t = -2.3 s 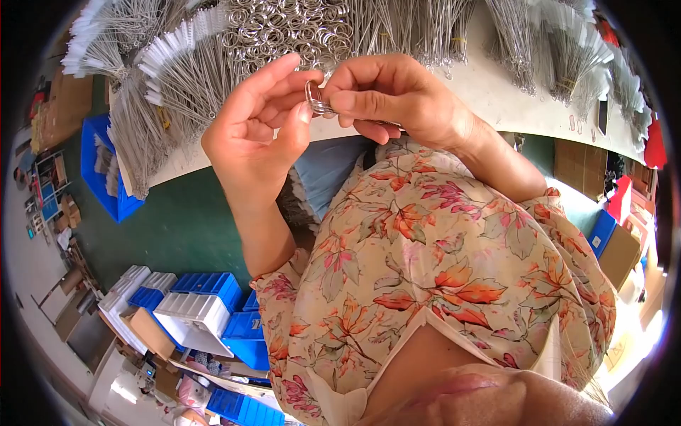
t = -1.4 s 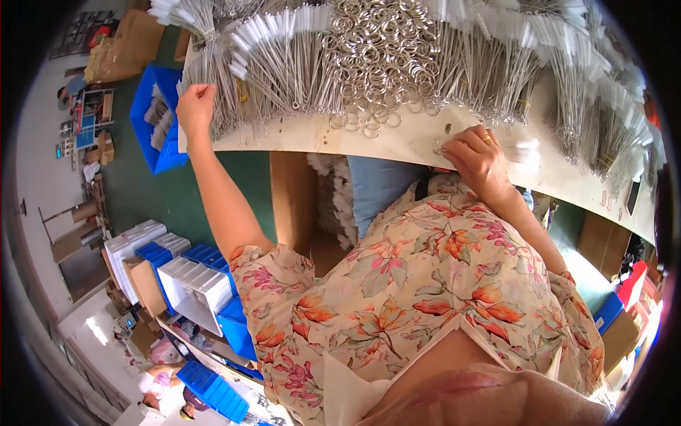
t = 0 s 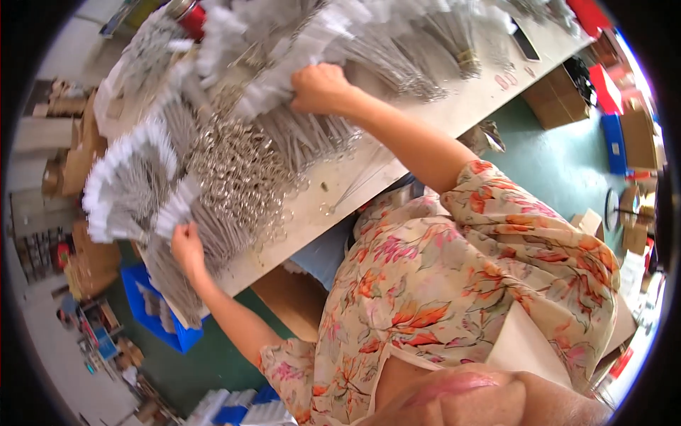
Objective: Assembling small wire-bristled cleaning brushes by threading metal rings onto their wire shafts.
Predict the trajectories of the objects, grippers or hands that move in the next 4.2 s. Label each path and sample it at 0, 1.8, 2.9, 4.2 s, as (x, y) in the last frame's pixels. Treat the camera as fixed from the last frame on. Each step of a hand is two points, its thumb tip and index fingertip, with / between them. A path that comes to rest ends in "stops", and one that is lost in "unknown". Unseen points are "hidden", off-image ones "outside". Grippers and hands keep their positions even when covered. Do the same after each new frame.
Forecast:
metal split ring: (326, 209) (326, 209) (326, 209) (314, 199)
bunch of white-bristled wire brushes: hidden hidden (242, 97) (501, 79)
left hand: (192, 222)/(188, 229) (196, 200)/(203, 190) (278, 97)/(278, 92) (310, 199)/(301, 198)
right hand: (299, 98)/(306, 91) (503, 23)/(507, 33) (291, 86)/(272, 80) (445, 104)/(447, 102)

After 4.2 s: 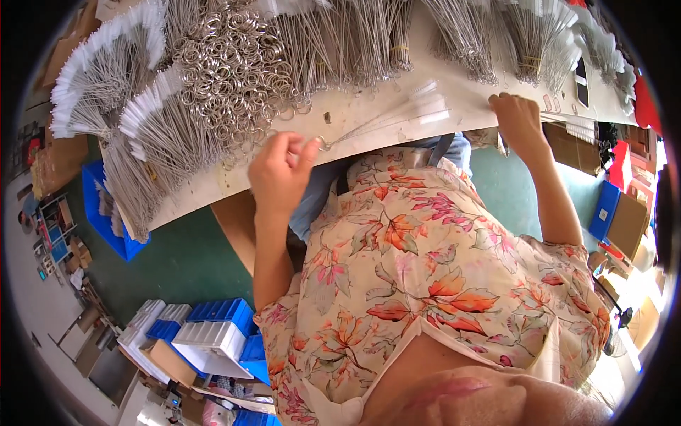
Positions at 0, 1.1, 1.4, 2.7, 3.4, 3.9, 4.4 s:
metal split ring: (320, 144) (297, 125) (300, 120) (229, 164) hidden hidden hidden
bunch of white-bristled wire brushes: (389, 115) (345, 144) (319, 128) (258, 176) (260, 237) (274, 201) hidden
bunch of white-bristled wire brushes: (553, 117) (346, 105) (308, 105) (255, 152) (260, 237) (274, 201) hidden
left hand: (314, 141)/(304, 136) (297, 136)/(273, 94) (292, 125)/(269, 85) (217, 132)/(229, 116) (273, 194)/(273, 195) (259, 187)/(261, 182) (52, 99)/(57, 92)
right hand: (488, 104)/(490, 102) (348, 118)/(343, 132) (316, 103)/(309, 110) (269, 146)/(269, 143) (314, 150)/(312, 145) (328, 152)/(324, 148) (321, 109)/(312, 98)

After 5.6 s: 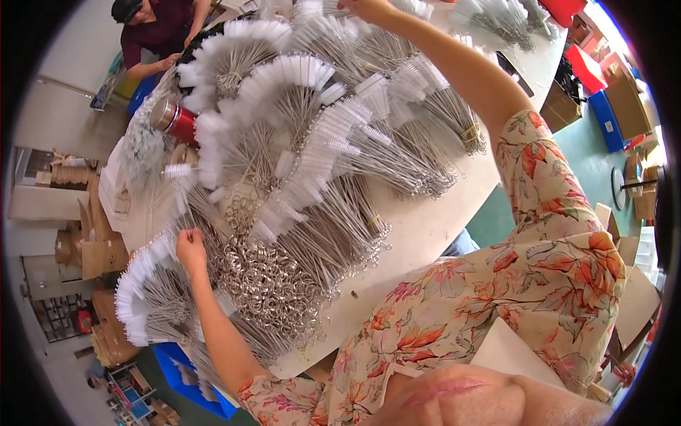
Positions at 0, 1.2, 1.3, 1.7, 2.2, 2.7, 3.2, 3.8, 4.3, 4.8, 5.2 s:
bunch of white-bristled wire brushes: hidden hidden hidden hidden (276, 308) (385, 189) (370, 263) (370, 242) (292, 291) (330, 259) (282, 324)
metal split ring: hidden hidden hidden hidden hidden hidden hidden (280, 288) (286, 288) (294, 313) (279, 324)
left hand: (193, 235)/(193, 241) (249, 349)/(255, 339) (254, 354)/(259, 344) (248, 330)/(256, 322) (279, 280)/(266, 279) (346, 272)/(340, 269) (351, 284)/(342, 279) (286, 280)/(284, 279) (278, 288)/(280, 284) (293, 317)/(284, 306) (283, 324)/(264, 321)
right hand: (333, 15)/(330, 13) (364, 21)/(368, 16) (362, 38)/(366, 34) outside/(320, 0) (293, 260)/(281, 257) (359, 224)/(366, 222) (354, 279)/(360, 281) (338, 269)/(338, 264) (296, 289)/(298, 288) (315, 306)/(306, 311) (284, 322)/(282, 322)

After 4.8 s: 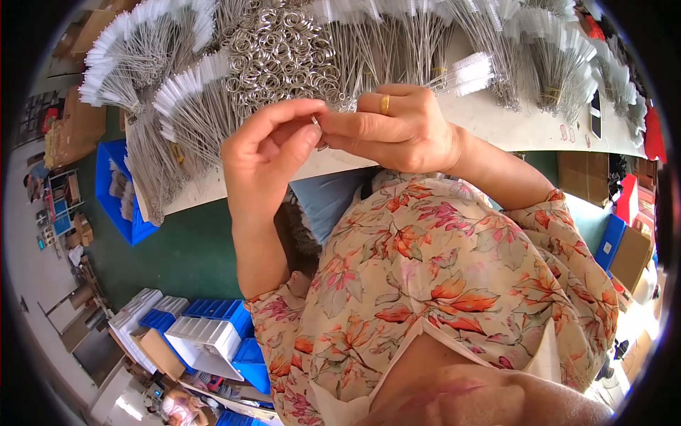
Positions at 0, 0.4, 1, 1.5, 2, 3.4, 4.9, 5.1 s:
bunch of white-bristled wire brushes: (436, 83) (299, 118) (298, 104) (297, 127) (319, 131) (435, 124) (409, 130) (409, 130)
metal split ring: (316, 124) (290, 118) (283, 125) (289, 132) (288, 127) (364, 151) (347, 155) (347, 155)
left hand: (309, 129)/(309, 103) (293, 127)/(270, 98) (284, 138)/(259, 105) (286, 134)/(276, 101) (284, 138)/(270, 108) (152, 158)/(147, 164) (174, 111)/(172, 123) (145, 104)/(146, 102)
right hand: (349, 135)/(336, 131) (312, 115)/(297, 121) (304, 110)/(301, 116) (305, 123)/(301, 123) (305, 123)/(307, 127) (374, 148)/(371, 144) (535, 39)/(535, 42) (610, 90)/(603, 86)

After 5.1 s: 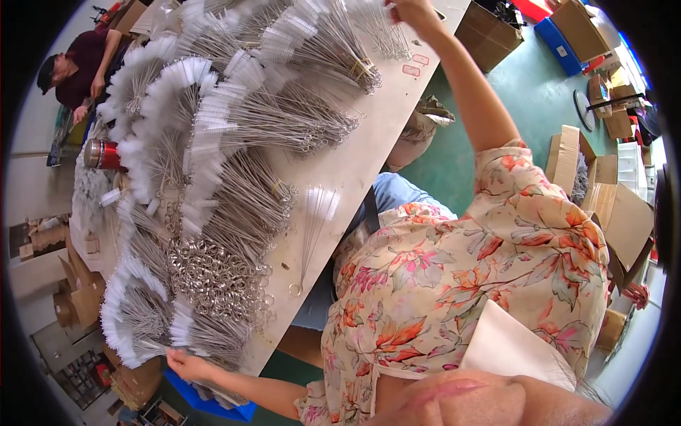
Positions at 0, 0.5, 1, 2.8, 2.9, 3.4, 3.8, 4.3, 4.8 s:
bunch of white-bristled wire brushes: (315, 228) (315, 228) (315, 228) (278, 285) (275, 287) (269, 290) (258, 292) (275, 299) (249, 299)
metal split ring: (296, 289) (296, 289) (296, 289) (261, 295) (259, 298) (259, 302) (240, 309) (230, 316) (228, 307)
bunch of white-bristled wire brushes: hidden hidden hidden (313, 232) (309, 234) (279, 287) (239, 293) (243, 310) (239, 294)
left hand: (168, 348)/(168, 345) (175, 328)/(175, 319) (212, 279)/(203, 263) (262, 294)/(257, 291) (259, 298)/(253, 293) (258, 303)/(249, 294) (244, 309)/(219, 305) (231, 315)/(210, 309) (217, 308)/(217, 297)
right hand: outside (399, 5)/(404, 8) (215, 48)/(216, 70) (294, 281)/(286, 281) (291, 283)/(284, 282) (279, 287)/(283, 287) (240, 296)/(239, 296) (242, 311)/(241, 305) (239, 299)/(238, 293)

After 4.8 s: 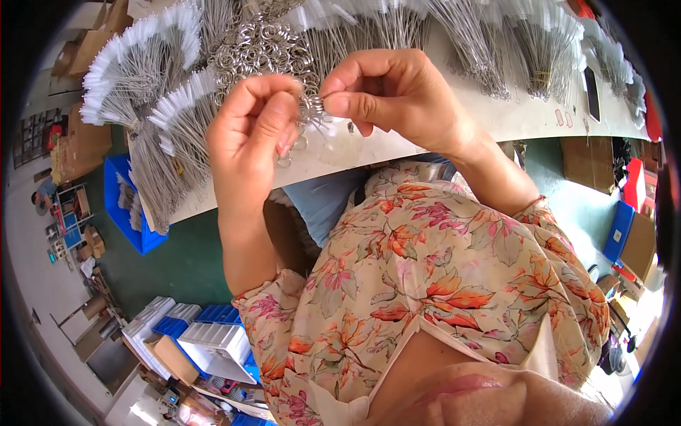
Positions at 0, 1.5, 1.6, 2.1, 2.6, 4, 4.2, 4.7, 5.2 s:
bunch of white-bristled wire brushes: (322, 126) (280, 192) (277, 193) hidden hidden hidden hidden hidden hidden
bunch of white-bristled wire brushes: (319, 109) (280, 192) (277, 193) hidden hidden hidden hidden hidden hidden
bunch of white-bristled wire brushes: hidden hidden hidden hidden hidden (112, 86) (122, 127) (164, 159) outside
left hand: (282, 97)/(292, 88) (303, 187)/(294, 185) (291, 200)/(285, 198) (91, 98)/(90, 95) (119, 72)/(117, 79) (123, 105)/(132, 89) (139, 145)/(150, 127) (164, 169)/(179, 155) (297, 11)/outside
right hand: (330, 111)/(325, 106) (345, 164)/(344, 160) (337, 174)/(335, 169) (315, 114)/(312, 106) outside outside unknown

